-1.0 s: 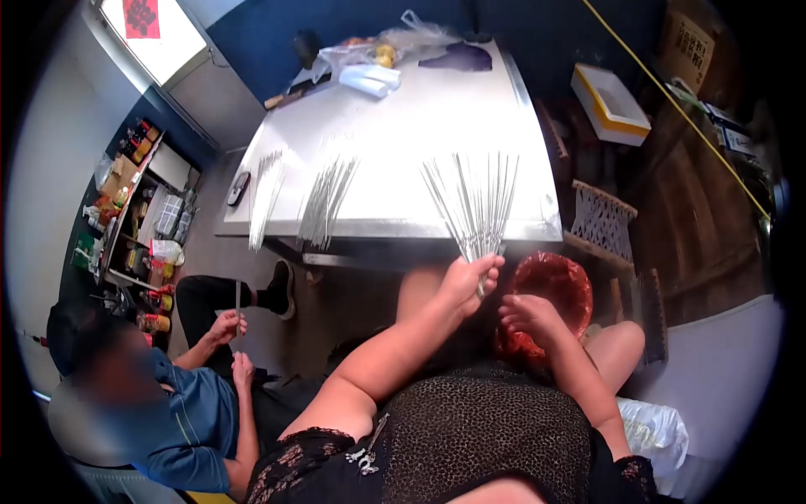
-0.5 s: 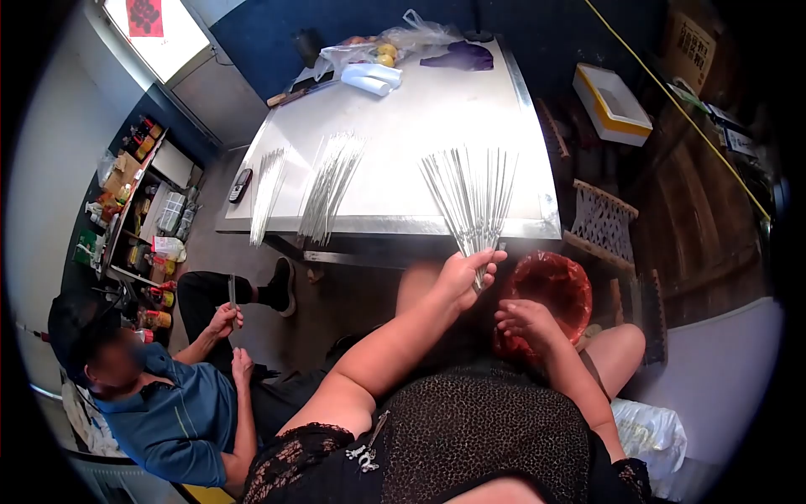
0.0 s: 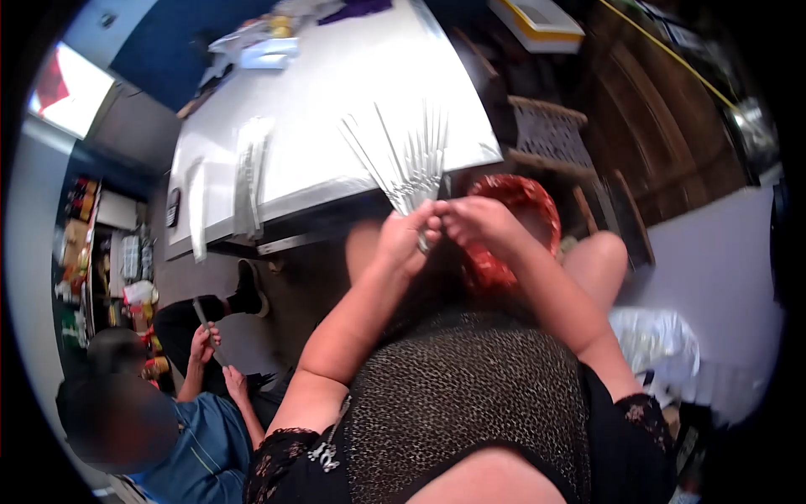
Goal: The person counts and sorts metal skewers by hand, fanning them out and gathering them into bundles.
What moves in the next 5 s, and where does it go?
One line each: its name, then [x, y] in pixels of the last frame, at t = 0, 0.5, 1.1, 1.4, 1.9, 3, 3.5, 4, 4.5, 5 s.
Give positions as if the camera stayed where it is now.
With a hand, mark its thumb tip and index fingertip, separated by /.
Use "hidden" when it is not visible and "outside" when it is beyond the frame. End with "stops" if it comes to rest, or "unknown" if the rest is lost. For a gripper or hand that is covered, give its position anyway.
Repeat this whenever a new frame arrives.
bundle of metal skewers: [405, 176] [408, 182] [406, 178] [406, 178] [448, 159] [528, 194] [533, 234] [479, 105] [439, 66] [446, 67]
left hand: [428, 201]/[435, 202] [428, 210]/[435, 204] [428, 211]/[434, 204] [426, 213]/[433, 209] [450, 232]/[454, 235] [510, 292]/[508, 266] [500, 294]/[498, 271] [480, 165]/[481, 153] [453, 126]/[451, 112] [452, 127]/[452, 117]
right hand: [459, 205]/[447, 210] [436, 189]/[431, 195] [425, 194]/[424, 202] [412, 201]/[412, 208] [441, 182]/[416, 163] [486, 234]/[493, 256] [476, 280]/[475, 285] [417, 127]/[409, 115] [396, 90]/[394, 86] [402, 93]/[403, 89]

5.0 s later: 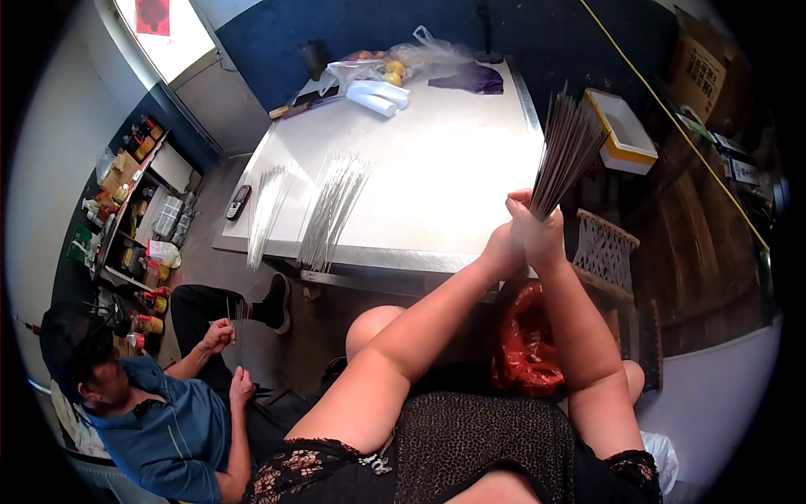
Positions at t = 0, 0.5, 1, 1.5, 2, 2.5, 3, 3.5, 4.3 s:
bundle of metal skewers: [550, 186] [549, 181] [552, 186] [552, 188] [552, 184] [591, 243] [666, 322] [647, 348] [564, 317]
left hand: [537, 240]/[538, 230] [540, 239]/[541, 226] [537, 239]/[537, 233] [537, 242]/[536, 233] [539, 247]/[539, 234] [561, 312]/[562, 291] [574, 319]/[585, 318] [577, 342]/[600, 354] [588, 315]/[587, 304]
right hand: [511, 201]/[512, 197] [509, 201]/[509, 200] [511, 202]/[511, 198] [511, 201]/[509, 199] [514, 196]/[513, 193] [553, 261]/[548, 264] [666, 321]/[643, 340] [619, 353]/[606, 371] [539, 362]/[540, 356]

